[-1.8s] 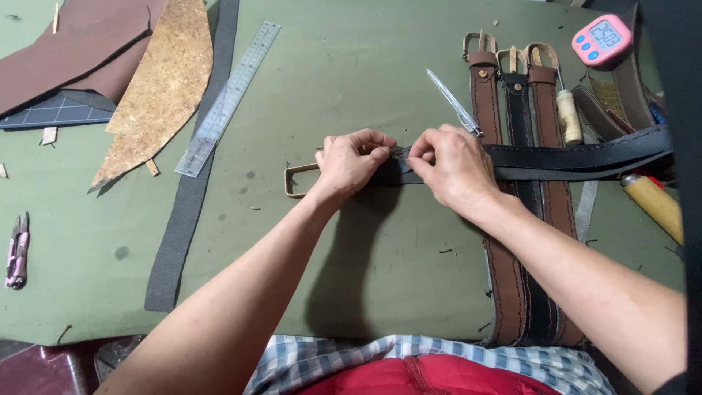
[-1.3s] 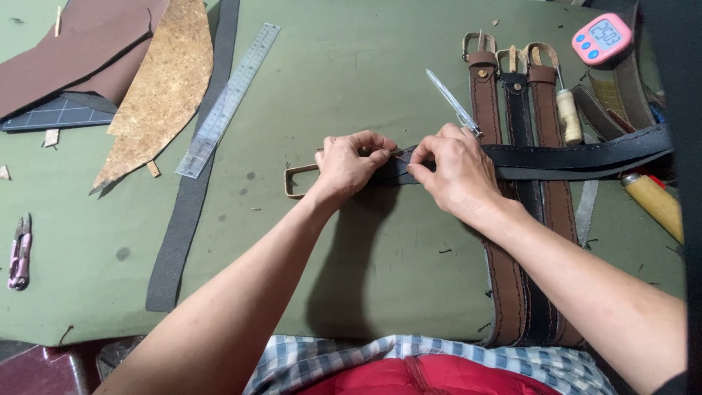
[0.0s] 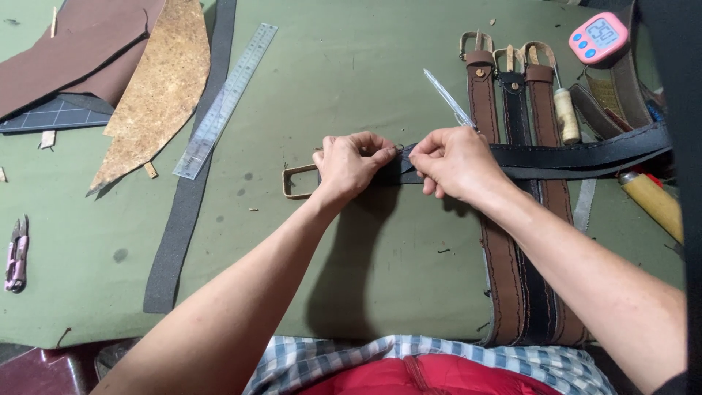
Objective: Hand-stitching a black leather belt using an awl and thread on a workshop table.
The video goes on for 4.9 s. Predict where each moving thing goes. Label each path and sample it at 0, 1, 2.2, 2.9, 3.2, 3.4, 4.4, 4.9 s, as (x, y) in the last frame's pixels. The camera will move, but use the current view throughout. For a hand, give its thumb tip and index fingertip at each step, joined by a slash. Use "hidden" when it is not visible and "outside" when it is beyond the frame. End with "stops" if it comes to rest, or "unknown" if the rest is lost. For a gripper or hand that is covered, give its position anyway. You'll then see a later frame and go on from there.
left hand: (393, 154)/(391, 150) (392, 147)/(390, 144) (391, 148)/(390, 136) (388, 148)/(390, 142) (383, 152)/(387, 144) stops
right hand: (421, 163)/(413, 165) (399, 150)/(402, 149) (399, 135)/(398, 148) (404, 133)/(403, 145) (402, 136)/(404, 149) (397, 135)/(400, 149) (400, 149)/(396, 151) (399, 151)/(409, 127)

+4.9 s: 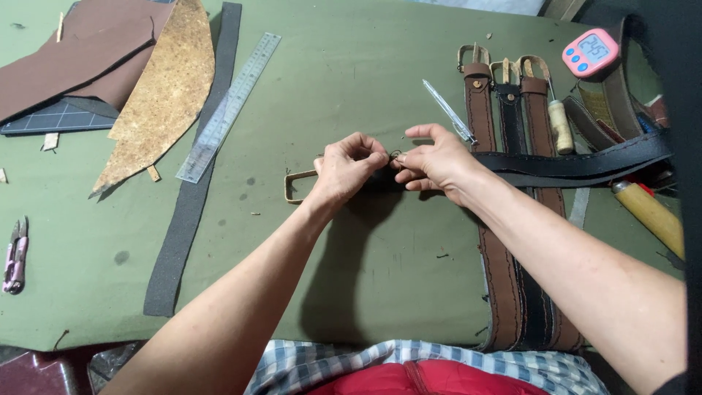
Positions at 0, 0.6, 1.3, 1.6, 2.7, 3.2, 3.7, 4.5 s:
thin brown stitching thread: (394, 157) (394, 156) (390, 155) (382, 149) (412, 157) (390, 160) (396, 152) (374, 153)
left hand: (389, 160)/(386, 153) (394, 162)/(393, 152) (383, 150)/(382, 147) (384, 149)/(382, 147) (378, 151)/(385, 153) (377, 175)/(375, 169) (388, 143)/(380, 157) (343, 155)/(340, 154)
right hand: (399, 159)/(409, 135) (400, 155)/(402, 116) (417, 156)/(408, 142) (389, 155)/(387, 148) unknown

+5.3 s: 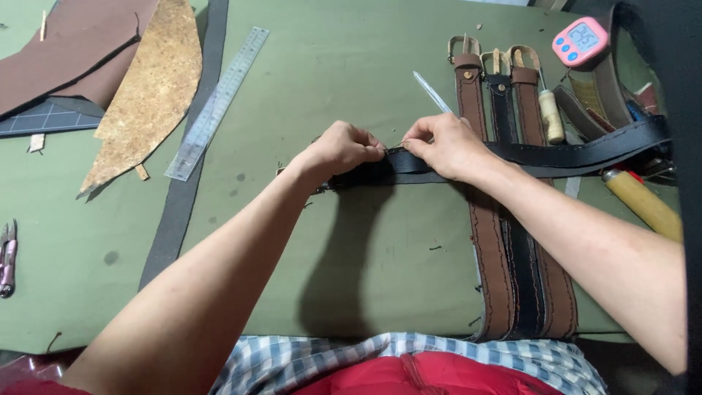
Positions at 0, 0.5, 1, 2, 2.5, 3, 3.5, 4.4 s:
black leather belt with loose layers: (502, 156) (495, 157) (496, 158) (531, 160) (492, 160) stops
thin brown stitching thread: (394, 147) (394, 149) (394, 151) (397, 175) (396, 196) (358, 144) (355, 184) (359, 197)
left hand: (385, 156)/(382, 154) (389, 156)/(385, 156) (391, 160)/(386, 160) (382, 148)/(383, 156) (367, 156)/(366, 155) (344, 152)/(344, 150) (381, 131)/(385, 138) (349, 154)/(347, 153)
right hand: (409, 144)/(404, 143) (414, 151)/(411, 153) (407, 146)/(406, 143) (411, 132)/(407, 141) (406, 153)/(405, 147) (399, 156)/(401, 149) (396, 161)/(396, 149) (395, 161)/(393, 152)

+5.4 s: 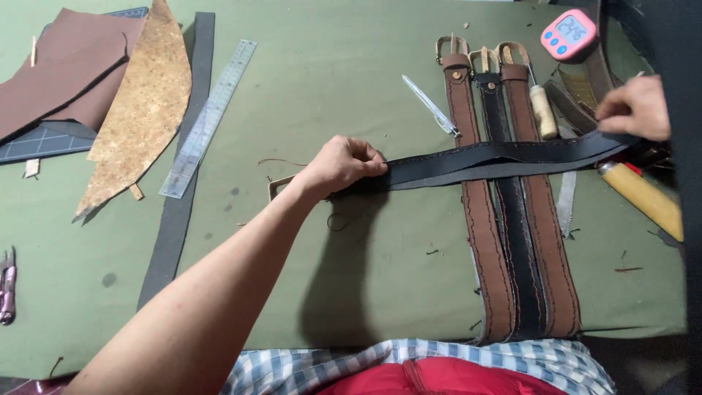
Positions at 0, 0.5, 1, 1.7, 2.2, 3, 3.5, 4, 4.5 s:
black leather belt with loose layers: (488, 160) (487, 165) (487, 165) (480, 167) (482, 165) (447, 175) (478, 165) stops
awl with pale wooden handle: (541, 105) (541, 105) (541, 105) (541, 105) (541, 105) (541, 105) (537, 105) (562, 99) (418, 217)
thin brown stitching thread: (346, 217) (339, 223) (337, 225) (340, 222) (344, 220) (415, 166) (426, 179) (427, 183) (280, 162)
left hand: (384, 168)/(380, 171) (387, 172)/(383, 170) (384, 179)/(383, 175) (365, 171)/(373, 164) (372, 182)/(371, 169) (375, 186)/(365, 177) (375, 181)/(367, 181) (370, 174)/(374, 180) (381, 176)/(376, 175)
right hand: (594, 126)/(593, 117) (655, 132)/(659, 129) (564, 112)/(559, 104) (379, 179)/(392, 180) (375, 178)/(395, 177) (461, 155)/(454, 154) (528, 107)/(546, 110) (540, 73)/(520, 90) (394, 190)/(395, 161)

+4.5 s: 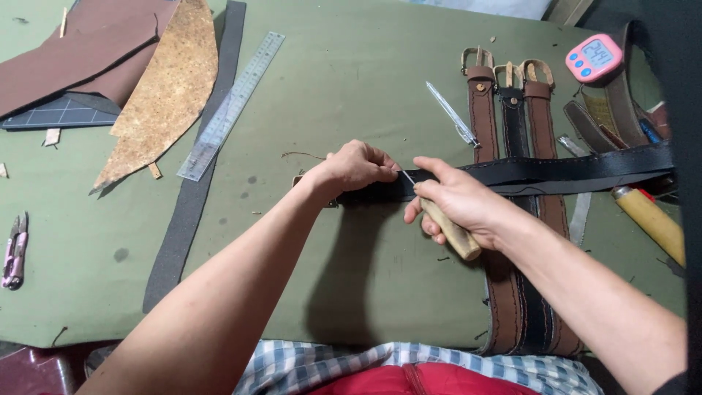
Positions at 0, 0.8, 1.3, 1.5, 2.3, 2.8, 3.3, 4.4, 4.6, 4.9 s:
right hand: (417, 191)/(417, 164) (416, 198)/(415, 166) (417, 199)/(416, 167) (416, 198)/(415, 166) (417, 194)/(414, 165) (419, 194)/(411, 173) (414, 193)/(409, 175) (401, 187)/(405, 166) (405, 189)/(404, 168) (408, 190)/(405, 164)

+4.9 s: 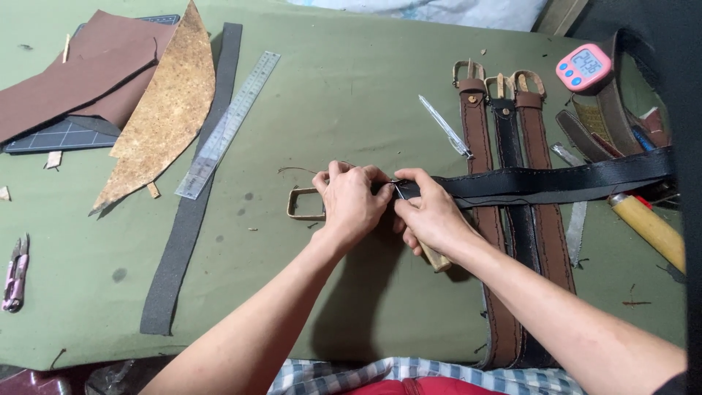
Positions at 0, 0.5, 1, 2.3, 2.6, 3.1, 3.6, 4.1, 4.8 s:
awl with pale wooden handle: (426, 242) (425, 244) (424, 235) (423, 232) (420, 230) (420, 225) (415, 232) (418, 236) (417, 239)
thin brown stitching thread: (298, 168) (298, 168) (309, 170) (312, 163) (321, 158) (323, 156) (327, 157) (312, 164) (381, 169)
left hand: (387, 191)/(385, 187) (390, 191)/(388, 186) (387, 188)/(384, 185) (388, 187)/(388, 179) (386, 186)/(385, 182) (384, 186)/(383, 183) (386, 186)/(383, 183) (380, 175)/(386, 168) (378, 173)/(374, 171)
right hand: (401, 205)/(397, 179) (402, 206)/(396, 183) (398, 209)/(413, 172) (403, 203)/(410, 171) (403, 197)/(403, 170) stops

